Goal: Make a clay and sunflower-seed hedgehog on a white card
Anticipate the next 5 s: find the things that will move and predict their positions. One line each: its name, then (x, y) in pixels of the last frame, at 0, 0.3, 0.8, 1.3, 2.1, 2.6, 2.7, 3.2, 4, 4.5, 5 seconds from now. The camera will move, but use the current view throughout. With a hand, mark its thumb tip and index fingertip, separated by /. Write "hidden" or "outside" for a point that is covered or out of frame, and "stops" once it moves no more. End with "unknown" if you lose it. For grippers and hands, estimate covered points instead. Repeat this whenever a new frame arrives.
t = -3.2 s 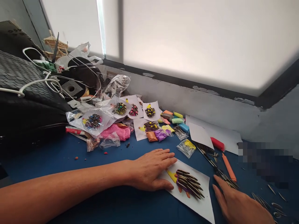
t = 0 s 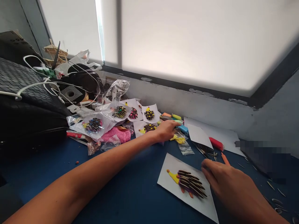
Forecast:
bag of purple clay: hidden hidden (157, 142) (164, 144) stops
lump of yellow clay: hidden hidden hidden hidden (169, 136) (187, 153) (189, 158) (194, 163) (183, 170) (197, 168) hidden
left hand: (175, 133)/(181, 128) (168, 134)/(173, 134) (166, 135)/(172, 133) (170, 133)/(172, 132) (181, 127)/(178, 133) (196, 158)/(212, 153) (198, 162)/(217, 159) (214, 161)/(216, 165) (211, 173)/(201, 170) (211, 173)/(202, 170) (215, 175)/(201, 179)
right hand: (203, 167)/(210, 181) (200, 165)/(205, 177) (202, 169)/(205, 180) (202, 171)/(206, 183) (200, 169)/(202, 178) (203, 162)/(200, 154) (202, 164)/(199, 156) (210, 164)/(205, 164) (200, 176)/(194, 168) (201, 174)/(198, 169) (204, 177)/(200, 174)

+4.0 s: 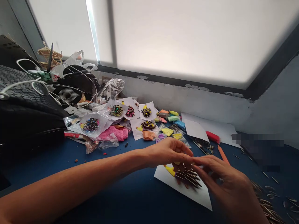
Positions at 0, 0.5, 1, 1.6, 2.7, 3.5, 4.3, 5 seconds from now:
lump of yellow clay: (178, 162) (191, 160) hidden hidden hidden hidden hidden hidden
left hand: (203, 163)/(195, 161) (202, 163)/(195, 162) (206, 164)/(193, 169) (185, 155)/(196, 155) (206, 164)/(189, 173) (205, 158)/(190, 173) (181, 160)/(183, 164) (182, 165)/(184, 167)
right hand: (193, 167)/(189, 160) (194, 165)/(192, 161) (197, 168)/(193, 165) (210, 157)/(206, 160) (195, 165)/(192, 161) (190, 164)/(193, 165) (185, 167)/(183, 165) (185, 166)/(183, 168)

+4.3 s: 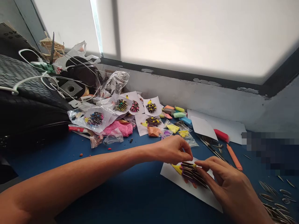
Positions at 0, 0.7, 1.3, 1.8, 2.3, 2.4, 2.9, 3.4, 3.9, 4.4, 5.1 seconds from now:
bag of purple clay: (166, 134) (166, 134) (166, 134) (169, 138) (171, 143) (171, 142) (169, 136) stops
lump of yellow clay: hidden hidden hidden hidden hidden hidden (182, 163) (184, 172) (183, 147) (184, 150) (185, 154)
small yellow clay ball: (194, 166) (193, 167) (196, 165) hidden hidden hidden (209, 166) hidden hidden hidden (196, 166)
left hand: (191, 160)/(191, 163) (191, 164)/(193, 166) (198, 169)/(195, 167) (177, 150)/(177, 153) (164, 149)/(165, 150) (179, 154)/(179, 153) (216, 160)/(223, 176) (219, 164)/(221, 177) (206, 162)/(205, 162) (194, 166)/(198, 166) (193, 165)/(195, 164)
right hand: (195, 167)/(192, 165) (195, 166)/(191, 168) (198, 166)/(194, 165) (201, 164)/(197, 163) (202, 165)/(199, 165) (202, 163)/(199, 163) (202, 166)/(197, 153) (201, 164)/(199, 151) (202, 163)/(200, 153) (203, 162)/(200, 160) (198, 168)/(192, 167)

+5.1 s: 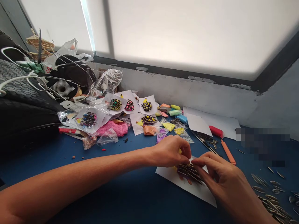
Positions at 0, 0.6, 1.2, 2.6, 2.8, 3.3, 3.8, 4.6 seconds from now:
lump of yellow clay: (180, 151) (180, 151) (181, 153) (191, 162) (189, 162) (189, 165) (187, 162) hidden
left hand: (188, 161)/(190, 161) (184, 156)/(191, 160) (183, 159)/(192, 163) (213, 156)/(209, 168) (218, 160)/(200, 165) (219, 161)/(201, 170) (200, 157)/(197, 161) (220, 160)/(201, 165)
right hand: (193, 165)/(187, 164) (193, 165)/(188, 168) (192, 167)/(189, 170) (196, 163)/(190, 161) (199, 162)/(194, 160) (202, 167)/(199, 168) (211, 158)/(218, 177) (204, 164)/(201, 157)

